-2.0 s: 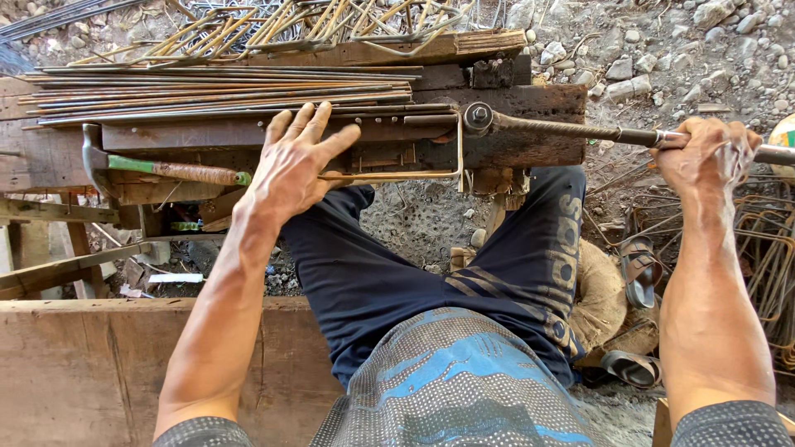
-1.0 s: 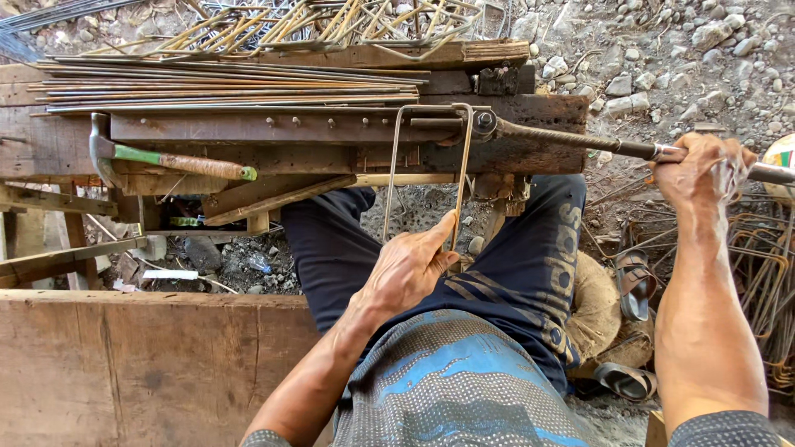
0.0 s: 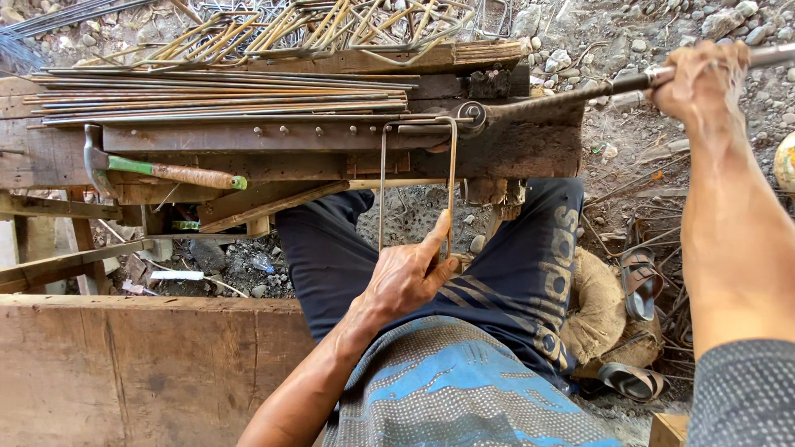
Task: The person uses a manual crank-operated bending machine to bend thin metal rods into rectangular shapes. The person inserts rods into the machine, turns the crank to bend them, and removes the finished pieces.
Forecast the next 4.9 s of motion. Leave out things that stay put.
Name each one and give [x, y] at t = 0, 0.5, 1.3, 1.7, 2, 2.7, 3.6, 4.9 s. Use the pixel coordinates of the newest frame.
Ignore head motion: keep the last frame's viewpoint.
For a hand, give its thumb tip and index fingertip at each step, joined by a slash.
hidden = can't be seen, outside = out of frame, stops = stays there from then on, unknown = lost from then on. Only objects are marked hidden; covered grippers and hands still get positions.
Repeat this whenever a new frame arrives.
long metal bender lever handle: [634, 82] [601, 23] [614, 32] [627, 66] [643, 156] [640, 192] [634, 193] [612, 247]
left hand: [454, 262]/[444, 210] [460, 258]/[451, 212] [450, 258]/[447, 208] [449, 254]/[445, 204] [447, 253]/[447, 203] [449, 251]/[449, 202] stops
right hand: [660, 70]/[675, 86] [613, 27]/[633, 28] [613, 38]/[630, 33] [648, 51]/[659, 62] [625, 151]/[672, 166] [646, 189]/[661, 207] [650, 183]/[662, 209] [612, 248]/[632, 270]

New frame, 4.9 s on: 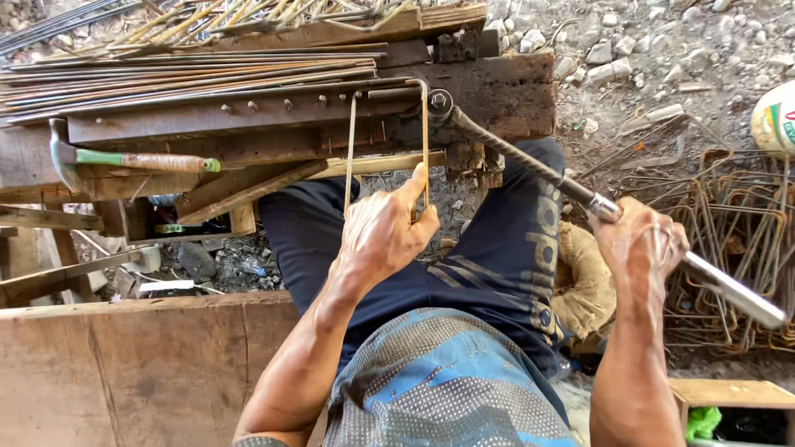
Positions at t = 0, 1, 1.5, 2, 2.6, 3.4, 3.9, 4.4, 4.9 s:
long metal bender lever handle: [584, 196] [604, 146] [600, 154] [599, 152] outside stops
metal rod bent into a rectangle: [388, 156] [330, 83] [350, 136] [369, 136] [375, 178] [372, 206] [339, 212] [329, 193] [145, 39]
left hand: [427, 212]/[423, 171] [350, 79]/[343, 82] [307, 190]/[311, 176] [352, 215]/[354, 195] [338, 228]/[338, 197] [279, 183]/[291, 170] [239, 183]/[242, 161] [238, 196]/[252, 169] [321, 225]/[319, 212]
right hand: [591, 211]/[612, 231] [617, 160]/[633, 172] [624, 160]/[633, 180] [587, 168]/[619, 132] [441, 213]/[434, 200] [434, 219]/[426, 211] [406, 235]/[401, 226] [394, 207]/[383, 203] [207, 56]/[213, 58]

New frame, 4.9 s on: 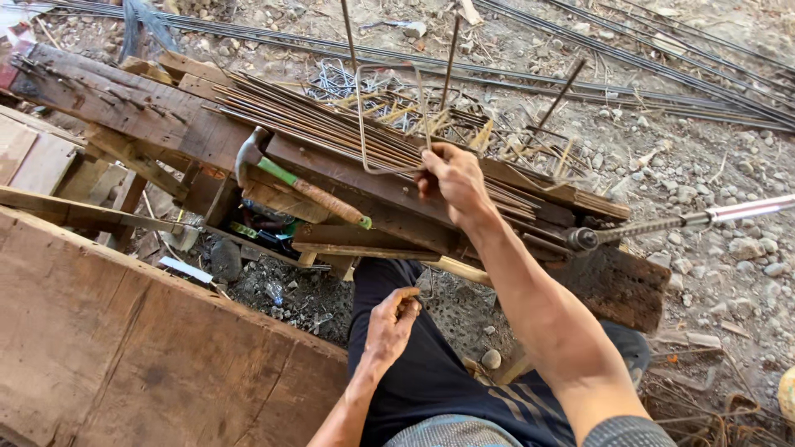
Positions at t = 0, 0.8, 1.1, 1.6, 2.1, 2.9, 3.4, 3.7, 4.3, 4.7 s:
thin straight metal rod: hidden hidden hidden hidden [368, 148] [374, 163] [468, 231] [565, 298] [609, 320] [603, 314]
left hand: [416, 303]/[420, 291] [415, 300]/[420, 289] [421, 302]/[427, 291] [424, 303]/[429, 293] [424, 307]/[430, 298] [424, 309]/[430, 299] [465, 281]/[470, 270] [563, 273]/[566, 263] [559, 359]/[566, 351] [547, 370]/[554, 362]
right hand: [429, 150]/[425, 150] [394, 159]/[393, 141] [471, 188]/[466, 183] [472, 183]/[469, 179] [468, 185]/[468, 178] [495, 206]/[492, 207] [618, 349]/[624, 341] [585, 406]/[583, 392] [591, 371]/[579, 352] [585, 359]/[575, 345]

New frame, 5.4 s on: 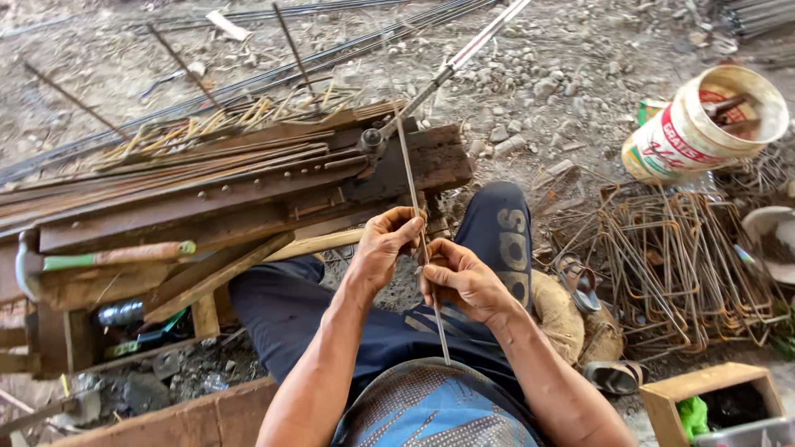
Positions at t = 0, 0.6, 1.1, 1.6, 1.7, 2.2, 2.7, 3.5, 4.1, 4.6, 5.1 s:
thin straight metal rod: [419, 223] [402, 125] [370, 110] [440, 143] [458, 139] [424, 137] [428, 141] [437, 147] [438, 147] [441, 143] [444, 141]
left hand: [422, 219]/[424, 214] [465, 230]/[465, 229] [433, 255]/[438, 244] [300, 235]/[303, 228] [286, 232]/[288, 226] [276, 197]/[270, 177] [286, 193]/[284, 179] stops
right hand: [424, 266]/[423, 260] [435, 195]/[421, 186] [434, 190]/[425, 188] [481, 136]/[486, 148] [489, 130]/[486, 134] [457, 128]/[461, 138] [455, 134]/[463, 146] [467, 144]/[477, 153] [488, 148]/[486, 151] [497, 142]/[493, 142] [506, 136]/[503, 136]

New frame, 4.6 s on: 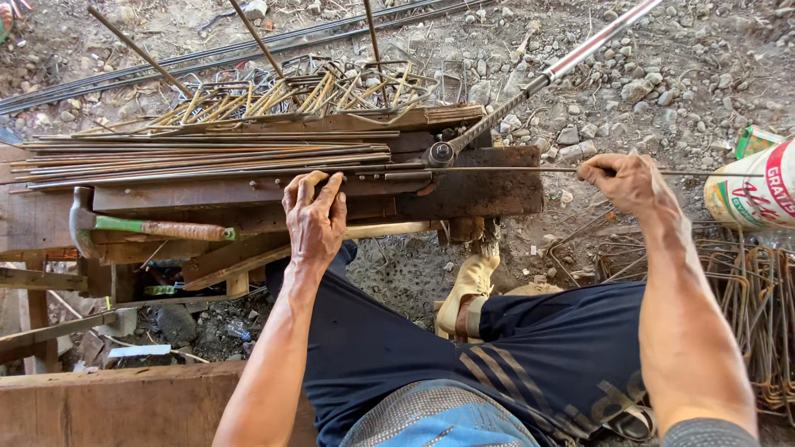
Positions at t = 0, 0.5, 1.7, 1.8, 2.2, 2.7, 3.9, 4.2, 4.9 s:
thin straight metal rod: [522, 169] [526, 168] [511, 207] [507, 207] [501, 194] [493, 183] [515, 249] [374, 233] [286, 174]
left hand: [339, 193]/[341, 174] [340, 193]/[342, 174] [480, 323]/[491, 296] [470, 322]/[480, 295] [453, 322]/[462, 295] [450, 329]/[460, 302] [436, 294]/[443, 268] [392, 245]/[387, 220] [264, 168]/[261, 173]
right hand: [584, 174]/[578, 172] [598, 171]/[593, 168] [513, 174]/[509, 170] [509, 174]/[504, 169] [500, 180]/[493, 173] [484, 177]/[479, 170] [501, 209]/[488, 198] [455, 244]/[442, 241] [473, 172]/[475, 168]

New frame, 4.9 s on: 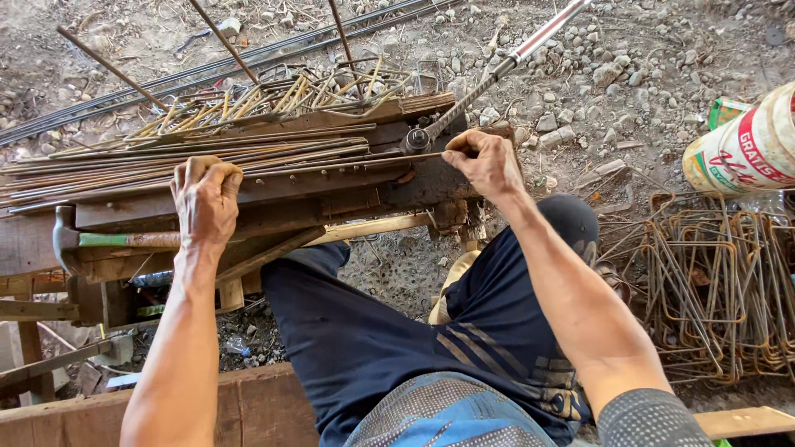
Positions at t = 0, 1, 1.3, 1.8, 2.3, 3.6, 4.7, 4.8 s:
long metal bender lever handle: [504, 67] [504, 67] [504, 67] [504, 67] [504, 67] [504, 67] [526, 86] [526, 87]
thin straight metal rod: [261, 173] [243, 178] [239, 180] [241, 176] [239, 179] [230, 181] stops
right hand: [445, 155]/[447, 151] [434, 159]/[437, 154] [426, 157]/[430, 153] [425, 159]/[428, 154] [425, 161]/[425, 157] [466, 112]/[462, 99] [539, 89]/[551, 82] [540, 90]/[552, 82]

